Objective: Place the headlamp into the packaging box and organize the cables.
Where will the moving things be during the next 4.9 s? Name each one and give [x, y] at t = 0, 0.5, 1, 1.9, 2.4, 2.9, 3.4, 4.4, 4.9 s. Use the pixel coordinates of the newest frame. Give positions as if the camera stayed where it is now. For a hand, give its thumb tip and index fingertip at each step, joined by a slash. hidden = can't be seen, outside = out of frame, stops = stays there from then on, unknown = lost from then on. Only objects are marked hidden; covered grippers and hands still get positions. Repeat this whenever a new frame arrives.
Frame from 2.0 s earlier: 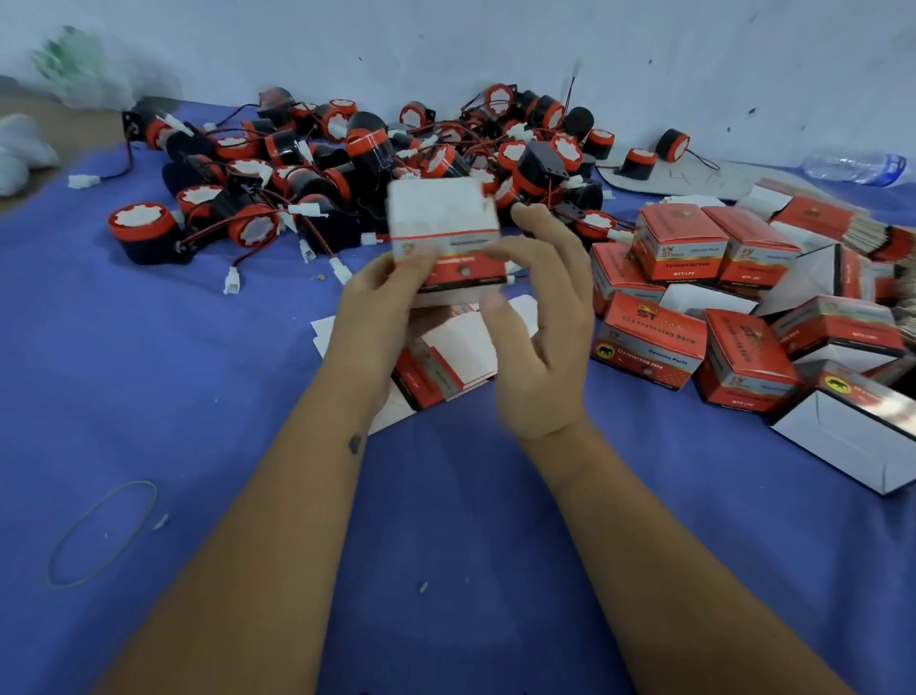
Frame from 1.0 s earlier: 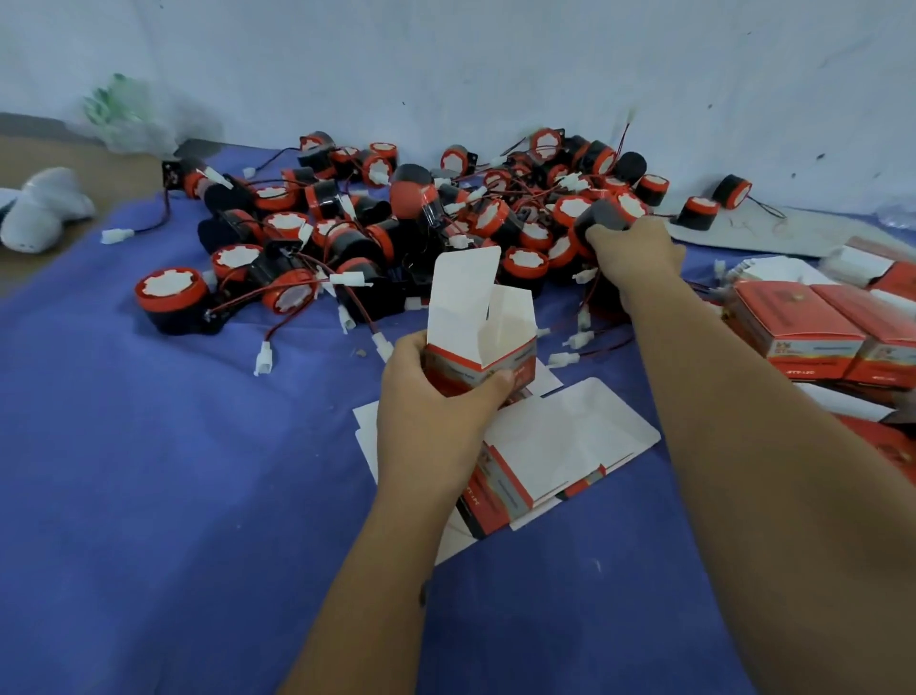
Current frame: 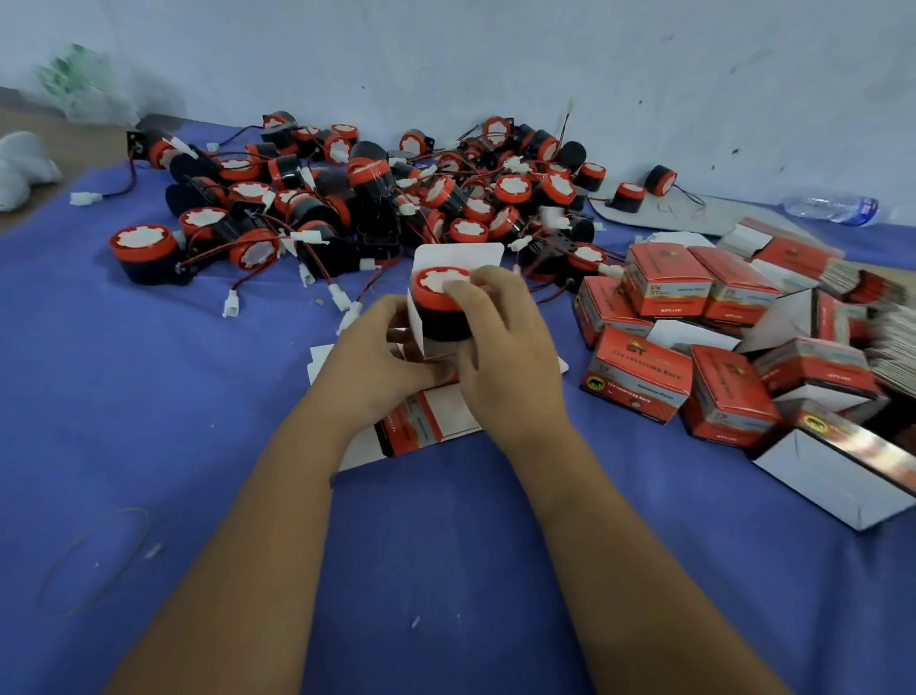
red and white packaging box: [444, 341] [455, 341] [448, 336] [461, 358] [457, 361] [465, 361] [470, 355] stops
red and black headlamp with cable: [442, 299] [450, 304] [447, 330] [456, 345] [456, 347] [462, 342] [461, 338] [440, 328] [446, 331]
left hand: [457, 364]/[436, 307] [456, 363]/[441, 306] [460, 360]/[437, 286] [457, 383]/[449, 311] [480, 380]/[471, 326] [471, 379]/[469, 316] [467, 387]/[453, 315] [456, 318]/[449, 303] [454, 316]/[446, 302]
right hand: [472, 328]/[456, 283] [443, 322]/[465, 317] [478, 302]/[472, 301] [494, 299]/[492, 292] [474, 323]/[460, 304] [463, 310]/[454, 295] [472, 294]/[437, 306] [474, 288]/[465, 283] [493, 278]/[497, 273]

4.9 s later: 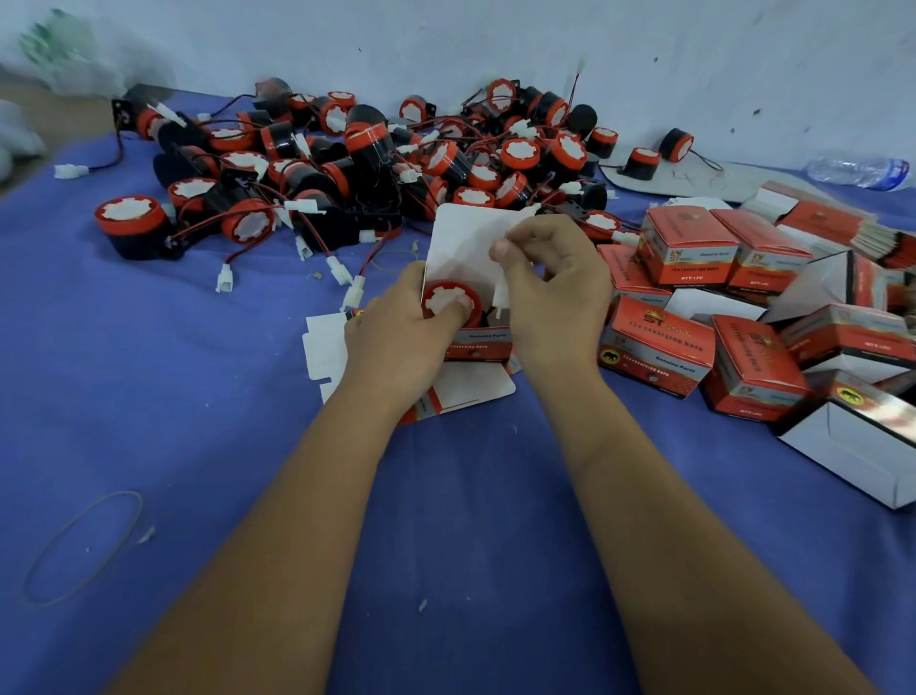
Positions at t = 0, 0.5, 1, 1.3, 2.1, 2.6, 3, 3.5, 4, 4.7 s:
red and white packaging box: [472, 327] [470, 327] [463, 327] [466, 327] [458, 321] [454, 324] [449, 319] [459, 309] [461, 303] [532, 293]
red and white packaging box: [428, 397] [428, 397] [428, 397] [428, 397] [428, 397] [428, 397] [428, 397] [428, 397] [428, 397] [425, 314]
left hand: [460, 286]/[451, 272] [456, 281]/[450, 265] [447, 290]/[460, 244] [448, 295]/[448, 258] [445, 330]/[442, 285] [436, 304]/[441, 283] [433, 336]/[444, 297] [436, 318]/[436, 292] [434, 312]/[439, 302] [478, 342]/[447, 251]
right hand: [500, 244]/[505, 237] [487, 285]/[486, 278] [483, 288]/[466, 254] [479, 288]/[507, 243] [473, 329]/[475, 289] [471, 307]/[473, 283] [465, 344]/[483, 322] [468, 318]/[471, 295] [473, 318]/[478, 308] [514, 288]/[563, 289]

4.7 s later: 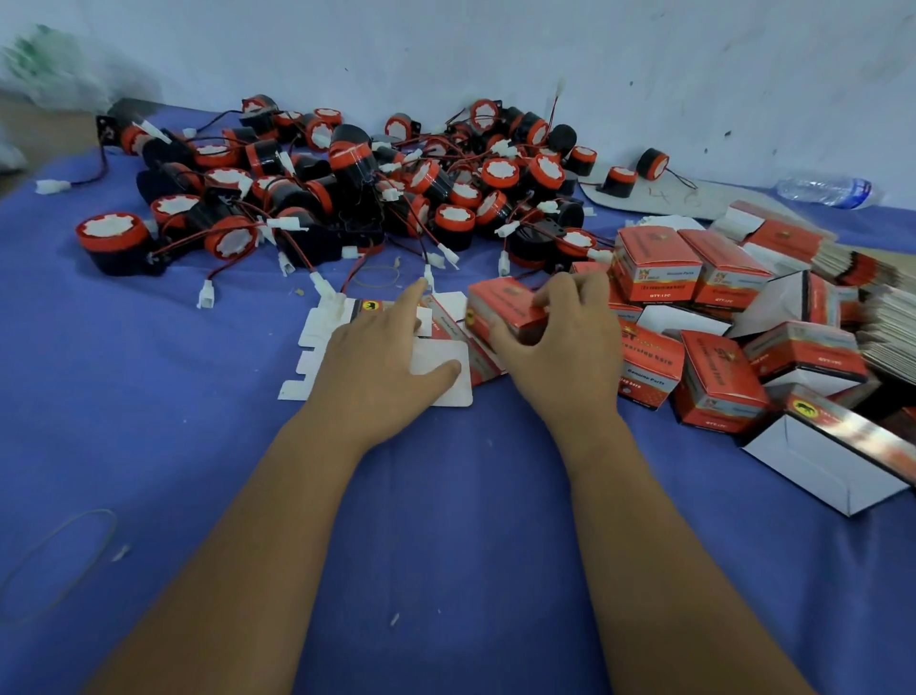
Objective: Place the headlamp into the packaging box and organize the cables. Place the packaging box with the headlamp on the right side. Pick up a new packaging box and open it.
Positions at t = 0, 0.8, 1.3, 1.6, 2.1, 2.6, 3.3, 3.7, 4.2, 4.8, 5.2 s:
red and white packaging box: [505, 311] [564, 317] stops
red and white packaging box: [394, 337] [373, 255] [436, 301] [390, 253] [389, 251] [379, 275] [460, 302] [440, 325] [443, 339] stops
left hand: [455, 358]/[425, 269] [363, 249]/[389, 262] [368, 272]/[343, 225] [336, 270]/[338, 258] [395, 267]/[331, 208] [435, 294]/[361, 189] [462, 325]/[449, 239] [411, 272]/[424, 236] [413, 277]/[412, 227] [412, 303]/[433, 253] [421, 309]/[431, 254]
right hand: [489, 306]/[537, 306] [443, 305]/[425, 316] [485, 305]/[474, 285] [500, 294]/[524, 254] [401, 324]/[399, 288] [441, 322]/[428, 342] [532, 261]/[519, 286] [459, 280]/[461, 264] [462, 315]/[459, 290] [456, 304]/[450, 265] [459, 319]/[464, 283]

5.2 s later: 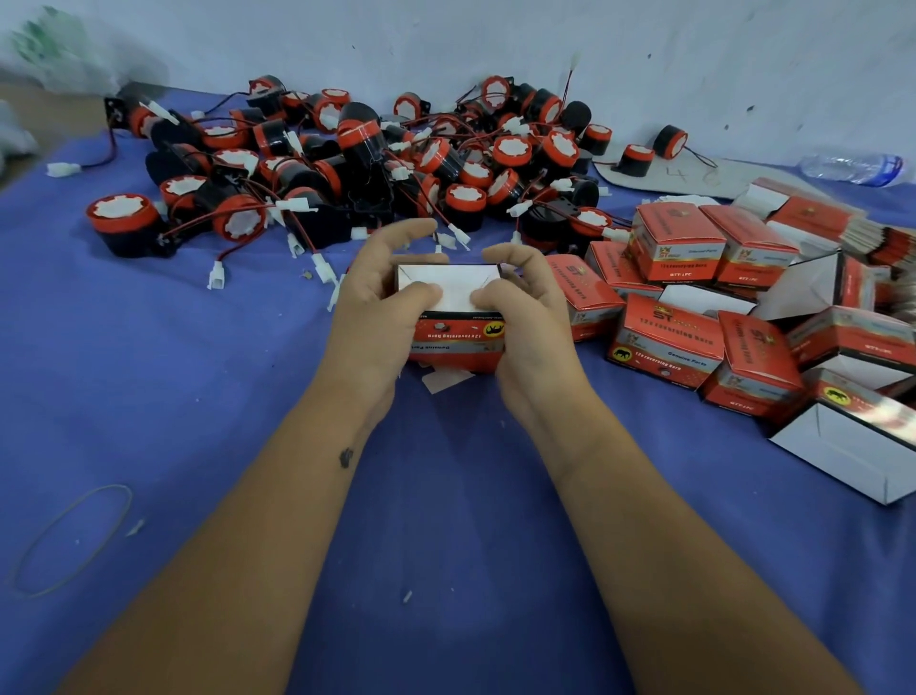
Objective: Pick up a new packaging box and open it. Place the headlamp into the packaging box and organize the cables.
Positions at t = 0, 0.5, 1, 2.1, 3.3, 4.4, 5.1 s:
red and white packaging box: [452, 315] [452, 318] [446, 283] [425, 266] [429, 277] [429, 277] [459, 289]
red and black headlamp with cable: [239, 218] [239, 218] [239, 218] [239, 218] [367, 351] [493, 260] [449, 266]
left hand: [432, 287]/[442, 228] [420, 283]/[450, 255] [422, 245]/[431, 178] [292, 235]/[309, 208] [330, 163]/[407, 182] [458, 284]/[436, 188] [461, 300]/[443, 239]
right hand: [470, 297]/[476, 259] [479, 285]/[456, 266] [498, 249]/[472, 279] [483, 290]/[513, 222] [365, 312]/[393, 247] [626, 251]/[576, 258] [461, 296]/[472, 250]

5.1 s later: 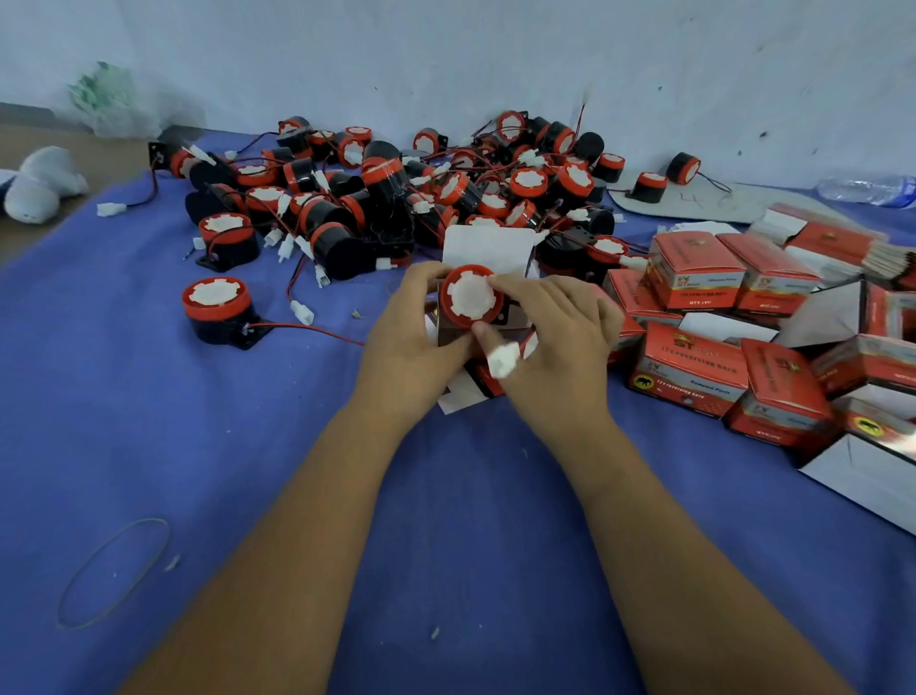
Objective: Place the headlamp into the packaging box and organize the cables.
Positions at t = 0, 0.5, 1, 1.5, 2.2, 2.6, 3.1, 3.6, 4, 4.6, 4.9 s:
red and white packaging box: [484, 322] [480, 331] [476, 322] [496, 332] [498, 342] [493, 339] [489, 344] [484, 345] [478, 344] [485, 347] [473, 344]
red and black headlamp with cable: [471, 297] [486, 310] [456, 306] [478, 318] [478, 321] [482, 322] [474, 322] [487, 319] hidden hidden hidden
left hand: [483, 330]/[466, 271] [495, 354]/[479, 284] [454, 332]/[476, 303] [485, 344]/[486, 315] [488, 327]/[485, 339] [492, 326]/[486, 334] [497, 327]/[480, 277] [455, 301]/[462, 272] [457, 308]/[457, 260] [447, 314]/[459, 313] [424, 321]/[447, 330]
right hand: [483, 326]/[493, 281] [486, 326]/[492, 300] [555, 269]/[527, 275] [530, 271]/[498, 263] [533, 282]/[530, 264] [514, 298]/[510, 273] [505, 311]/[497, 299] [514, 309]/[486, 284] [491, 319]/[494, 267] [528, 315]/[498, 297] [501, 331]/[485, 318]

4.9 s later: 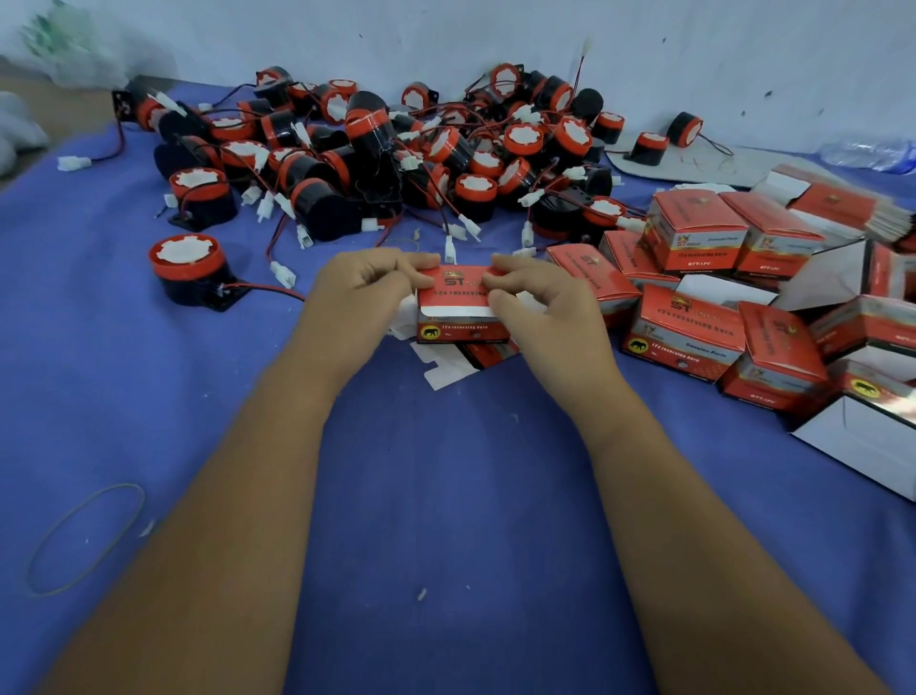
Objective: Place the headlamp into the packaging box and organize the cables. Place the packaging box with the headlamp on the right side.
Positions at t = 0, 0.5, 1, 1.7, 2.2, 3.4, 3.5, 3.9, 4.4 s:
red and white packaging box: [462, 304] [467, 306] [465, 305] [472, 294] [521, 231] [627, 238] stops
red and white packaging box: [475, 355] [475, 355] [475, 355] [475, 355] [475, 355] [444, 226] [427, 228] [389, 223] [398, 230]
left hand: [412, 282]/[436, 291] [463, 298]/[463, 264] [441, 288]/[460, 252] [460, 306]/[467, 303] [357, 229]/[392, 229] [343, 200]/[307, 169] [353, 196]/[324, 163] [359, 187]/[332, 170] [350, 197]/[322, 198]
right hand: [492, 293]/[476, 279] [483, 300]/[479, 266] [485, 292]/[482, 267] [484, 314]/[493, 310] [514, 267]/[541, 218] [515, 262]/[512, 265] [497, 268]/[497, 273] [473, 289]/[483, 291] [421, 318]/[446, 239]

